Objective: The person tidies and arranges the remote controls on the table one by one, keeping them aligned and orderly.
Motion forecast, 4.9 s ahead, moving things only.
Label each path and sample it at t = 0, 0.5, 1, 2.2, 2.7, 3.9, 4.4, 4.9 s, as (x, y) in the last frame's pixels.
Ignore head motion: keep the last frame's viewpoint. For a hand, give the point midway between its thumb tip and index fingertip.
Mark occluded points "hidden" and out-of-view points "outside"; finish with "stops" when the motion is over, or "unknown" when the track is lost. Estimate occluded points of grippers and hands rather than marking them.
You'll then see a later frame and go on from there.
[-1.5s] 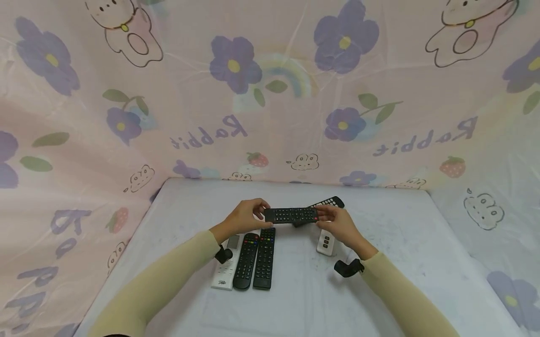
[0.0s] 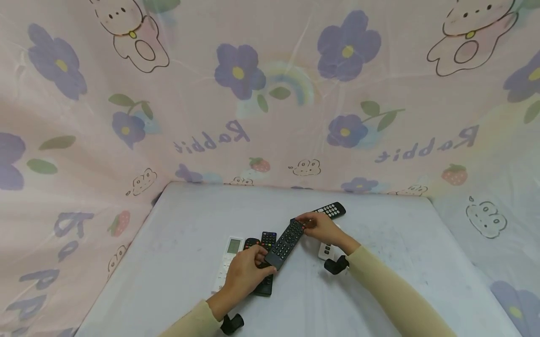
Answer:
dark gray remote with small dark buttons: (285, 243) (285, 250) (285, 257) (285, 262) stops
left hand: (274, 265) (276, 271) (280, 278) (284, 279) (282, 280) (296, 240) (301, 222) (303, 223)
right hand: (303, 228) (296, 229) (290, 234) (287, 240) (286, 242) (327, 218) (340, 209) (341, 208)

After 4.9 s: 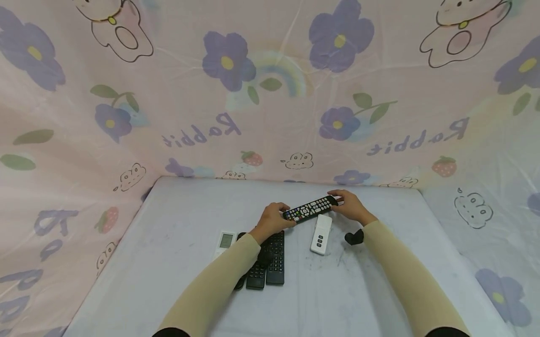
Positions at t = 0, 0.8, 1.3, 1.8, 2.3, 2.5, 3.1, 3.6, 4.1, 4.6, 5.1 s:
black remote with white buttons: (310, 209) (310, 209) (311, 208) (308, 202) (306, 201) (307, 204) (309, 219) (306, 235) (299, 246) (298, 250) (296, 253)
left hand: (296, 217) (295, 219) (294, 217) (288, 208) (284, 202) (282, 201) (287, 205) (292, 213) (293, 220) (294, 223) (293, 227)
right hand: (333, 201) (333, 202) (334, 202) (335, 198) (334, 202) (333, 208) (330, 236) (319, 255) (307, 269) (302, 277) (299, 281)

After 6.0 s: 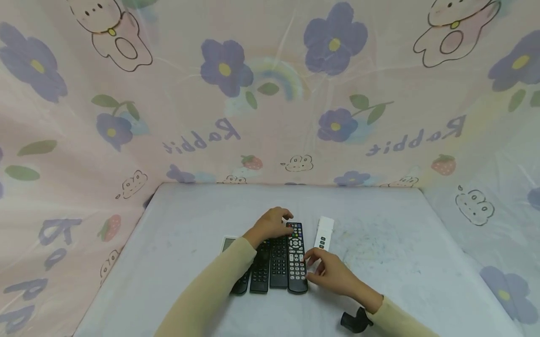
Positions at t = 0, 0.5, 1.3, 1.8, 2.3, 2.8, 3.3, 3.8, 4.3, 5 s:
left hand: (296, 226) (318, 240) (325, 248) (323, 249) (320, 253) (318, 252) (320, 249) (319, 247) (316, 245) (314, 238)
right hand: (308, 269) (330, 235) (334, 222) (330, 222) (331, 223) (330, 223) (330, 221) (330, 220) (329, 220) (333, 222)

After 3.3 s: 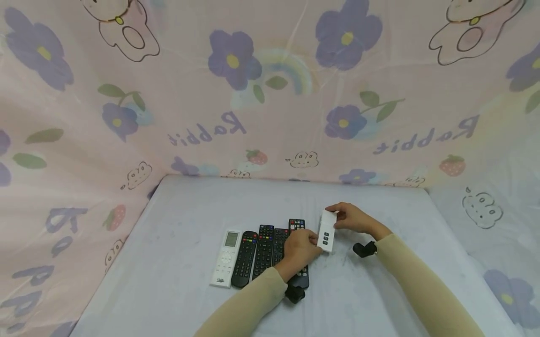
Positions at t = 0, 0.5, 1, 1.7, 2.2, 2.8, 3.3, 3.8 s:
left hand: (323, 247) (323, 245) (319, 243) (318, 236) (320, 234) (309, 217) (313, 211) (317, 219)
right hand: (334, 219) (334, 218) (333, 218) (337, 220) (340, 221) (345, 229) (342, 238) (334, 253)

